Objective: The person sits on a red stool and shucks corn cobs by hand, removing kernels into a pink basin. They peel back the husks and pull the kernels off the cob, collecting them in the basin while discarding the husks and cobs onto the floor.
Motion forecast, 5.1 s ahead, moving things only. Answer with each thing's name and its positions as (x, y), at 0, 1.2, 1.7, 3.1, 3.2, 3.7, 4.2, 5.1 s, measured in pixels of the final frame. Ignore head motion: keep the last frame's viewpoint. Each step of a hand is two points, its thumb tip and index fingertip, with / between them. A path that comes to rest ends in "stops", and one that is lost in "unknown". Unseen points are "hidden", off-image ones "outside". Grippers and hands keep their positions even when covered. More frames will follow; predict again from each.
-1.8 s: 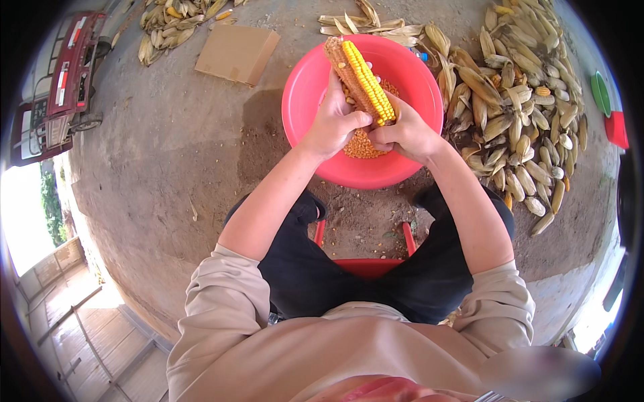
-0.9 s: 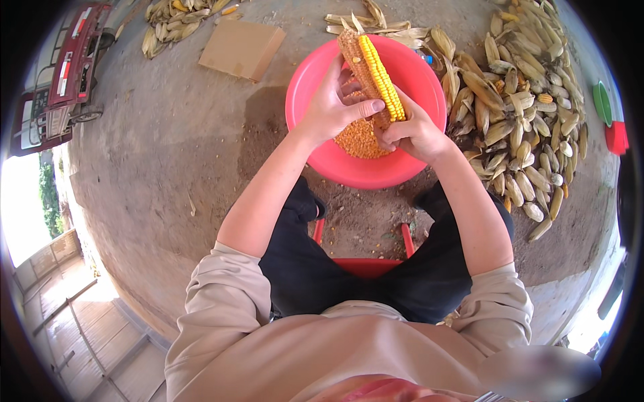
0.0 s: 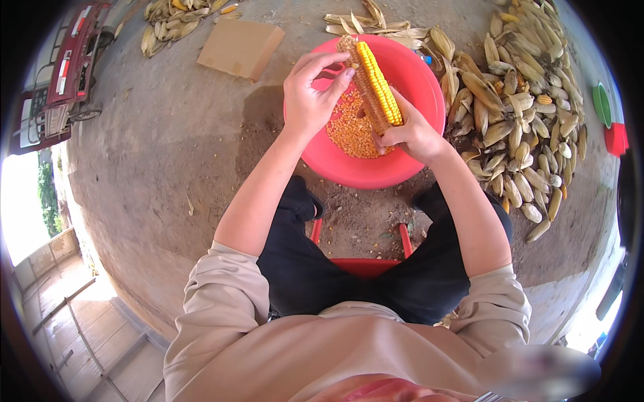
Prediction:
partly shelled yellow corn cob: (371, 88) (362, 93) (355, 108) (370, 97) stops
left hand: (348, 73)/(345, 56) (259, 53)/(260, 50) (325, 70)/(343, 60) (359, 76)/(355, 53) (369, 82)/(354, 53) (377, 95)/(352, 50) (381, 114)/(346, 50) (382, 127)/(345, 47)
right hand: (384, 141)/(365, 92) (384, 138)/(369, 101) (352, 158)/(353, 121) (368, 143)/(368, 129) (371, 145)/(368, 131) (375, 146)/(370, 132) (367, 145)/(368, 137) (393, 90)/(363, 118)

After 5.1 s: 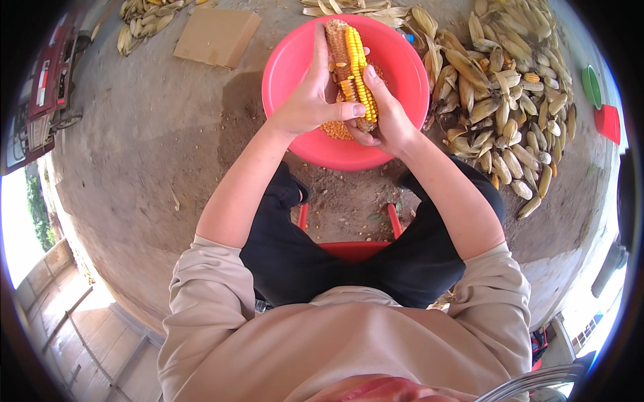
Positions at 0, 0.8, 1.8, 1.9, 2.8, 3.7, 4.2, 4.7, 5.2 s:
partly shelled yellow corn cob: (351, 75) (354, 74) (359, 71) (360, 69) stops
left hand: (362, 104)/(320, 25) (360, 97)/(323, 26) (353, 84)/(349, 64) (353, 84)/(346, 67) (348, 76)/(346, 57) (377, 94)/(360, 57) (377, 98)/(363, 67) (364, 86)/(357, 67) (360, 86)/(350, 61)
right hand: (373, 66)/(342, 97) (374, 61)/(344, 94) (374, 59)/(352, 92) (376, 57)/(354, 89) (373, 56)/(352, 83) (379, 51)/(351, 77) (377, 56)/(350, 87) (382, 53)/(350, 81) (384, 59)/(347, 82)

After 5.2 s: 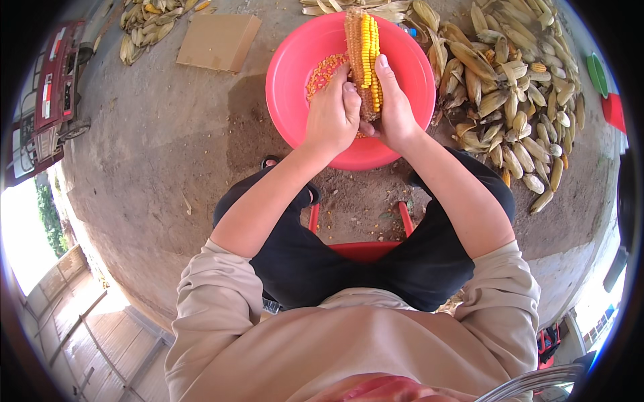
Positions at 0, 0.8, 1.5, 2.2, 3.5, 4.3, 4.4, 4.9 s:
partly shelled yellow corn cob: (363, 65) (368, 60) (365, 65) (365, 63) (338, 90) stops
left hand: (360, 86)/(349, 61) (342, 76)/(338, 57) (362, 95)/(357, 84) (355, 90)/(351, 79) (296, 48)/(340, 67) (291, 41)/(334, 60) (291, 41)/(334, 60) (299, 38)/(335, 59)
right hand: (383, 56)/(347, 83) (380, 52)/(357, 71) (375, 56)/(357, 77) (374, 55)/(353, 78) (338, 135)/(338, 95) (344, 131)/(342, 100) (343, 131)/(341, 101) (339, 130)/(345, 107)

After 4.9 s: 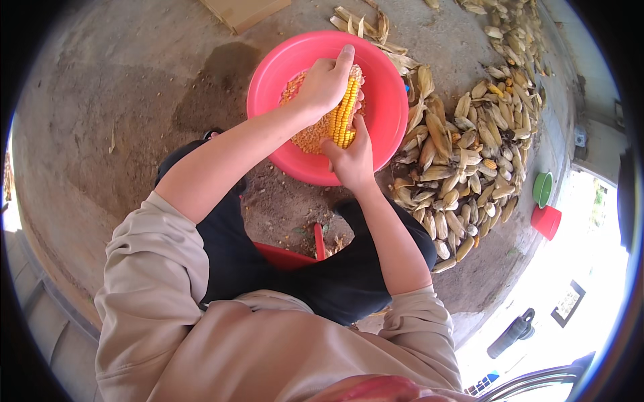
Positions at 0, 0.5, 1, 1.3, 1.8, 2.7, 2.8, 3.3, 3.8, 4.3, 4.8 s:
partly shelled yellow corn cob: (345, 108) (356, 103) (364, 101) (365, 105) (364, 106) (345, 109) (343, 108) (344, 109) (347, 111) (353, 111) (364, 104)
left hand: (350, 47)/(358, 81) (359, 68)/(370, 90) (357, 67)/(375, 85) (366, 72)/(364, 85) (363, 72)/(364, 91) (334, 43)/(350, 77) (331, 43)/(344, 75) (337, 46)/(354, 79) (346, 54)/(360, 83) (356, 63)/(365, 88) (370, 92)/(376, 71)
right hand: (326, 140)/(338, 123) (334, 134)/(340, 115) (338, 133)/(344, 114) (336, 143)/(342, 120) (332, 145)/(343, 115) (327, 141)/(354, 118) (326, 143)/(352, 118) (323, 142)/(348, 120) (323, 142)/(347, 122) (327, 142)/(335, 121) (336, 148)/(351, 100)

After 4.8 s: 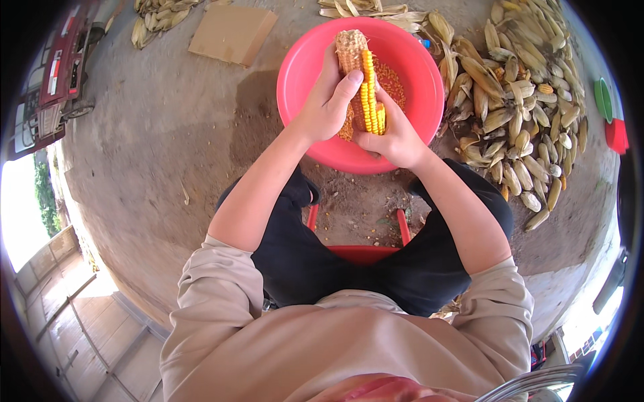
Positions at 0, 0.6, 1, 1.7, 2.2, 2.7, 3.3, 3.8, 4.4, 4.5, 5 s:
partly shelled yellow corn cob: (363, 84) (368, 80) (362, 82) (361, 83) (356, 87) (352, 86) (363, 85) (352, 79) (347, 92) (350, 89) (355, 87)
left hand: (356, 71)/(357, 46) (363, 91)/(356, 60) (358, 85)/(347, 63) (342, 80)/(349, 72) (340, 84)/(344, 78) (341, 81)/(340, 73) (217, 53)/(221, 60) (345, 71)/(349, 64) (339, 90)/(350, 79) (340, 93)/(343, 78) (337, 83)/(347, 72)
right hand: (356, 138)/(354, 85) (362, 129)/(361, 88) (365, 129)/(366, 88) (359, 126)/(370, 95) (361, 130)/(370, 96) (355, 133)/(349, 102) (359, 126)/(360, 100) (343, 126)/(351, 95) (341, 140)/(339, 98) (345, 114)/(343, 93) (361, 79)/(345, 87)

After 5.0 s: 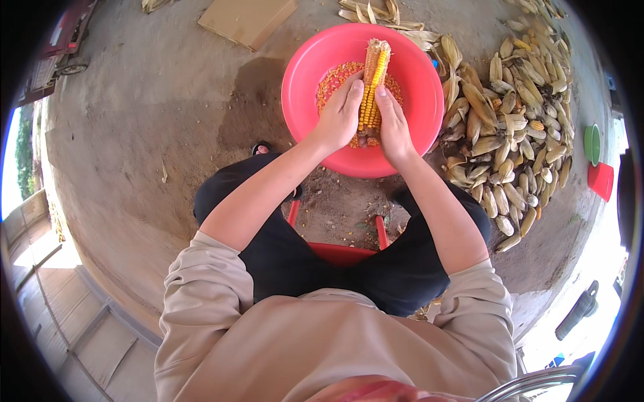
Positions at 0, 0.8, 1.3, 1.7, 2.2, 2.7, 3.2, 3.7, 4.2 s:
partly shelled yellow corn cob: (373, 91) (378, 98) (370, 101) (382, 96) (380, 97) (382, 98) (363, 100) (367, 101) (374, 96)
left hand: (361, 83)/(367, 76) (366, 83)/(385, 90) (358, 84)/(364, 99) (363, 81)/(379, 91) (360, 80)/(373, 89) (360, 75)/(379, 90) (347, 59)/(372, 67) (348, 57)/(362, 62) (361, 72)/(356, 70)
right hand: (383, 86)/(362, 89) (394, 88)/(370, 87) (385, 95)/(364, 100) (401, 87)/(370, 92) (398, 89)/(369, 92) (400, 89)/(371, 89) (365, 100)/(364, 101) (372, 97)/(355, 104) (367, 98)/(377, 100)

